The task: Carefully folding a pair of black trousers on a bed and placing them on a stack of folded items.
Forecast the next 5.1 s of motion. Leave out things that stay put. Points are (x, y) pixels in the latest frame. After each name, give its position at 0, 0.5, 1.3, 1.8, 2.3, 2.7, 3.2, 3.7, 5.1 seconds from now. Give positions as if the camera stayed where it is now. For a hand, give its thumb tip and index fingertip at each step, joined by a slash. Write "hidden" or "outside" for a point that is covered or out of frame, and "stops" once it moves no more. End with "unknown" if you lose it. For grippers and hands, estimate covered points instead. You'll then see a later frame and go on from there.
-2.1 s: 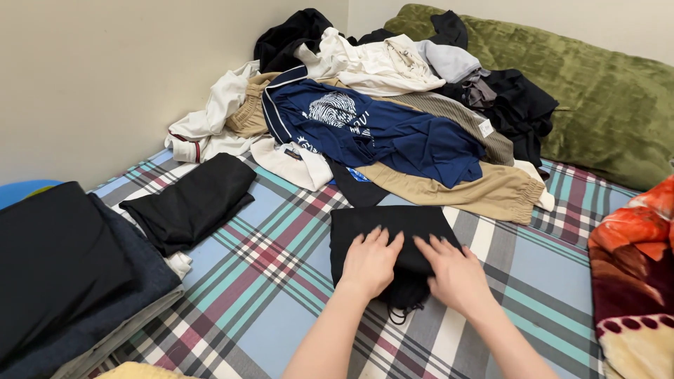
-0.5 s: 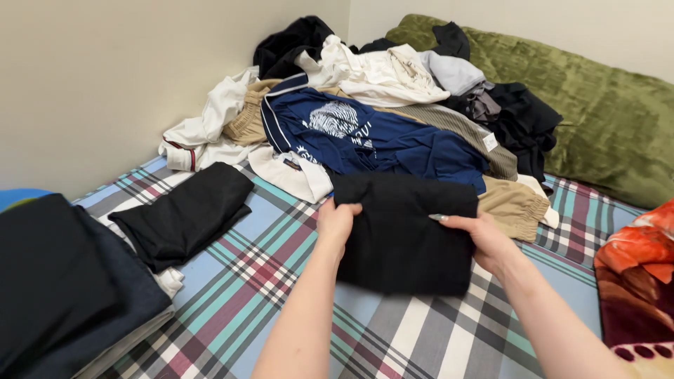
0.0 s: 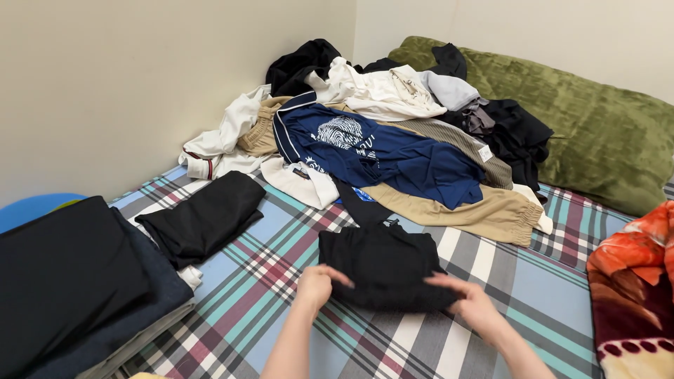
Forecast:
black drawstring trousers: (385, 268) (386, 282) (379, 292) (388, 297) (388, 292) stops
left hand: (317, 287)/(349, 282) (362, 271)/(334, 253) (356, 277)/(336, 273) (368, 268)/(355, 264) (362, 253)/(348, 253) (337, 241)/(335, 245) (324, 263)/(323, 271) (329, 250)/(319, 246) (325, 259)/(330, 264)
right hand: (458, 315)/(426, 281) (419, 280)/(432, 265) (394, 258)/(396, 264) (410, 268)/(410, 273) (408, 251)/(428, 270) (408, 250)/(419, 255) (410, 258)/(418, 264) stops

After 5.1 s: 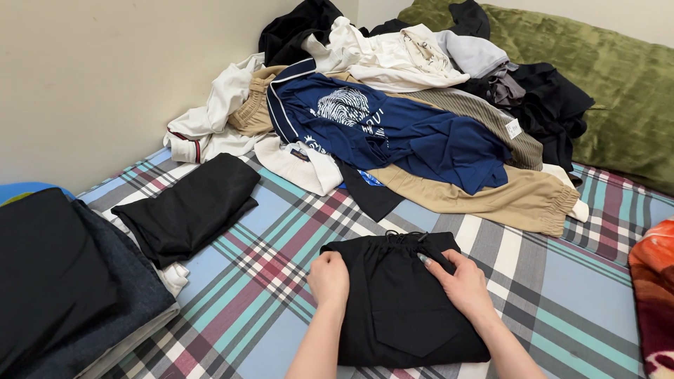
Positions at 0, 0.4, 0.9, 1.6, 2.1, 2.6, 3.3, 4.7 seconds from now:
left hand: (329, 264)/(335, 271) (340, 256)/(333, 276) (330, 239)/(312, 249) (315, 238)/(325, 262) (324, 243)/(329, 260) (380, 258)/(354, 267) (358, 251)/(339, 277) (354, 279)/(352, 258)
right hand: (429, 260)/(435, 271) (428, 261)/(434, 272) (427, 259)/(433, 269) (428, 260)/(433, 269) (428, 257)/(435, 268) (426, 259)/(446, 278) (430, 255)/(451, 276) (391, 283)/(395, 246)

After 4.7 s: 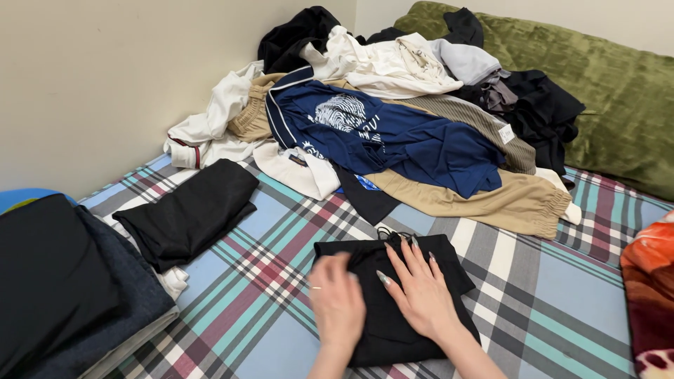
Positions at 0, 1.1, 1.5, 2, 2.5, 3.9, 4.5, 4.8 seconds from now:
left hand: (349, 277)/(347, 257) (327, 282)/(324, 265) (332, 280)/(330, 269) (329, 249)/(317, 244) (326, 249)/(323, 246) (340, 233)/(342, 263) (342, 236)/(344, 254) (335, 250)/(328, 249)
right hand: (384, 281)/(388, 245) (343, 264)/(347, 261) (341, 264)/(345, 260) (346, 259)/(351, 248) (345, 256)/(344, 246) (345, 251)/(354, 260) (342, 268)/(345, 262) (343, 278)/(343, 261)

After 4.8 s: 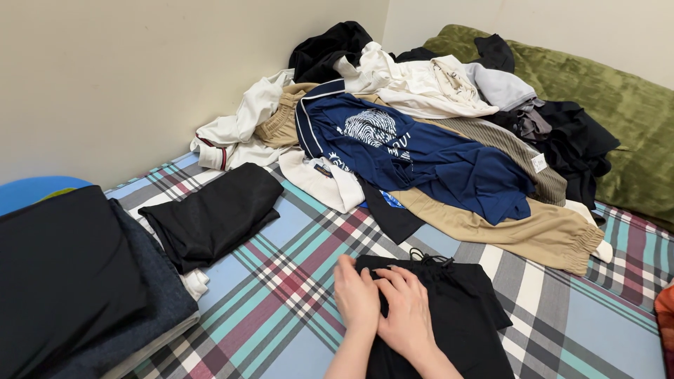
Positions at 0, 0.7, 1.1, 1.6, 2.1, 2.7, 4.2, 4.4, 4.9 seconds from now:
left hand: (362, 269)/(356, 267) (347, 257)/(344, 252) (362, 257)/(361, 270) (359, 263)/(356, 275) (399, 267)/(376, 275) (392, 271)/(376, 274) (391, 275)/(376, 288) (377, 271)/(369, 292) (330, 293)/(337, 283)
right hand: (372, 301)/(372, 283) (379, 301)/(375, 273) (379, 301)/(375, 272) (385, 295)/(382, 270) (471, 285)/(481, 281) (466, 287)/(480, 285) (466, 279)/(475, 304) (463, 281)/(480, 309) (402, 312)/(411, 268)

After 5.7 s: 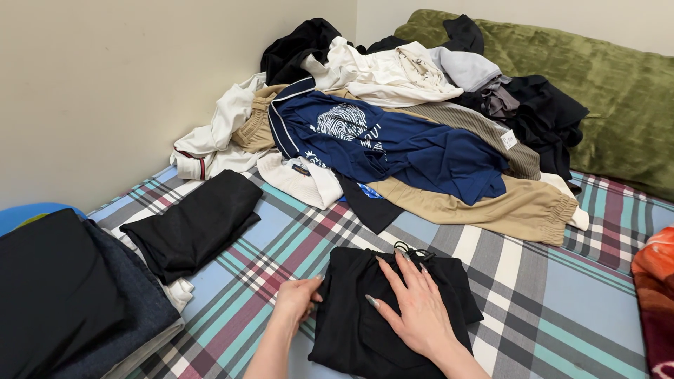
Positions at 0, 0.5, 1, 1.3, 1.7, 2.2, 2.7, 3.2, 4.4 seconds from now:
black drawstring trousers: (392, 313) (393, 313) (393, 313) (394, 314) (395, 310) (393, 308) (393, 308) (397, 310) (405, 309)
left hand: (321, 275)/(321, 296) (324, 286)/(323, 283) (325, 276)/(326, 281) (324, 288)/(329, 285) (326, 286)/(331, 286) (326, 285)/(334, 293) (325, 281)/(336, 279) (321, 287)/(329, 287) (346, 254)/(344, 250)

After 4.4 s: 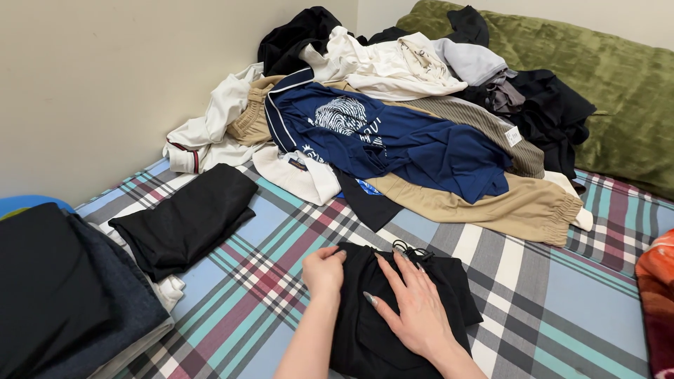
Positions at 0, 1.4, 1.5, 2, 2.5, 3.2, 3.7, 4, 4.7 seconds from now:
black drawstring trousers: (401, 311) (396, 312) (396, 312) (391, 311) stops
left hand: (341, 253)/(339, 248) (343, 264)/(340, 281) (344, 262)/(340, 280) (388, 291)/(380, 255) (370, 280)/(352, 247) (347, 295)/(317, 262) (392, 314)/(377, 267) stops
right hand: (374, 297)/(380, 257) (435, 270)/(442, 272) (430, 270)/(443, 278) (390, 298)/(388, 267) (401, 296)/(406, 262) (424, 281)/(448, 249) (410, 289)/(425, 258) (416, 290)/(429, 275) (417, 281)/(422, 275)

